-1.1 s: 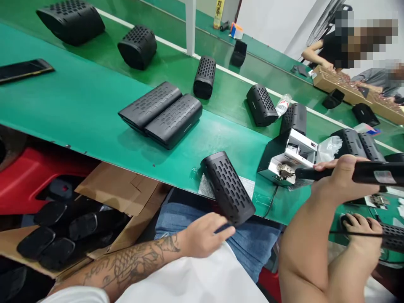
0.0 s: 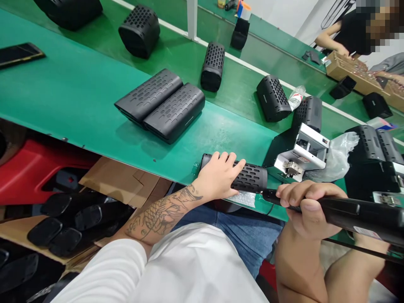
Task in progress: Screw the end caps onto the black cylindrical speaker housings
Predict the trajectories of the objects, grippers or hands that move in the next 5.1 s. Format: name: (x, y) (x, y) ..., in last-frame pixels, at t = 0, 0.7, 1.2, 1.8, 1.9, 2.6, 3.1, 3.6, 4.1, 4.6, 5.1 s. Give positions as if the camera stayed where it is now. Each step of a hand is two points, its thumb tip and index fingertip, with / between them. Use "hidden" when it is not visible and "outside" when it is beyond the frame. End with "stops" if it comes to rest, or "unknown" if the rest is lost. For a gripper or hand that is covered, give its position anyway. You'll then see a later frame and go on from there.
black electric screwdriver: (341, 213) (330, 217) (370, 184) (350, 219) (337, 230) (302, 210) (350, 206) (364, 175) (366, 175) (327, 189) (259, 214)
left hand: (237, 190)/(242, 161) (238, 190)/(242, 161) (244, 193)/(242, 162) (225, 195)/(231, 164) (225, 194)/(231, 163) (227, 193)/(232, 163) (226, 194)/(232, 163) (221, 192)/(227, 162) (215, 198)/(214, 159) (217, 199)/(217, 161) (218, 199)/(217, 160)
right hand: (303, 199)/(310, 199) (298, 214)/(304, 208) (388, 171)/(383, 176) (393, 245)/(364, 216) (355, 245)/(336, 218) (252, 209)/(262, 202) (321, 202)/(316, 191) (338, 160)/(342, 168) (343, 156)/(345, 165) unknown

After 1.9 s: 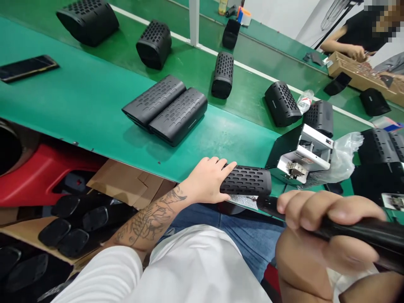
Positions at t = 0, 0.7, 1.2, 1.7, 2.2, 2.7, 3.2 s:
black electric screwdriver: (341, 229) (305, 209) (353, 205) (369, 174) (371, 175) (330, 189) (262, 213)
left hand: (228, 195)/(234, 164) (230, 194)/(235, 164) (229, 195)/(235, 164) (225, 193)/(230, 163) (218, 199)/(217, 160) (220, 200)/(220, 162) (221, 200)/(220, 162)
right hand: (359, 244)/(340, 217) (255, 208)/(266, 202) (324, 201)/(319, 191) (342, 160)/(346, 168) (347, 156)/(350, 165) unknown

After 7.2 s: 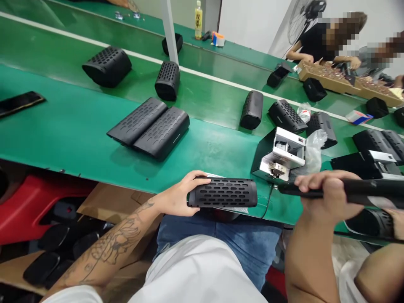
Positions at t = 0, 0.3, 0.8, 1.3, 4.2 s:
black electric screwdriver: (350, 190) (317, 228) (305, 224) (318, 217) (273, 240)
left hand: (196, 206)/(211, 181) (198, 208)/(206, 176) (200, 207)/(206, 178) (200, 205)/(206, 178) (211, 209)/(220, 191)
right hand: (329, 180)/(323, 184) (309, 237)/(303, 222) (274, 223)/(283, 219) (294, 214)/(298, 209) (267, 250)/(280, 235)

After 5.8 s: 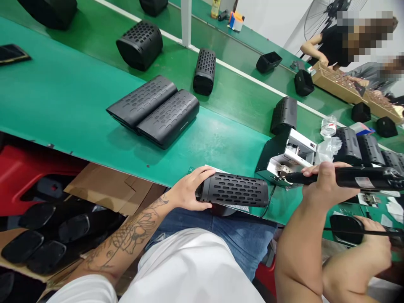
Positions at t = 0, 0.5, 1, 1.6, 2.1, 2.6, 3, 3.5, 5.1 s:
black electric screwdriver: (347, 177) (289, 248) (243, 233) (282, 234) (344, 175) (353, 222) (338, 226) (321, 204) hidden
black perforated speaker housing: (233, 190) (235, 191) (226, 189) (230, 188) (231, 191) (223, 179) (224, 181) (225, 181) (230, 187)
left hand: (210, 205)/(215, 171) (213, 205)/(218, 171) (216, 207)/(219, 172) (216, 207)/(211, 176) (216, 228)/(237, 227) (228, 197)/(233, 168) (228, 197)/(233, 168) (228, 196)/(234, 169) (207, 207)/(207, 163)
right hand: (321, 161)/(328, 168) (304, 281)/(292, 247) (218, 242)/(223, 223) (246, 238)/(248, 218) (332, 157)/(331, 165) (380, 233)/(360, 214) (302, 214)/(300, 208) (292, 198)/(295, 197) unknown

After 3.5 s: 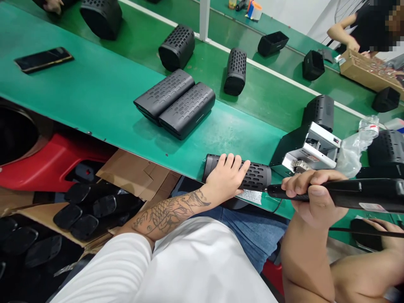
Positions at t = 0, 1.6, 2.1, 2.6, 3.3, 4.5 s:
black electric screwdriver: (344, 194) hidden (309, 208) (304, 210) (374, 169) hidden
black perforated speaker housing: (237, 173) (243, 177) stops
left hand: (240, 188)/(247, 161) (220, 196)/(221, 153) (221, 189)/(225, 156) (221, 190)/(225, 157) (222, 195)/(223, 164) (223, 194)/(225, 161)

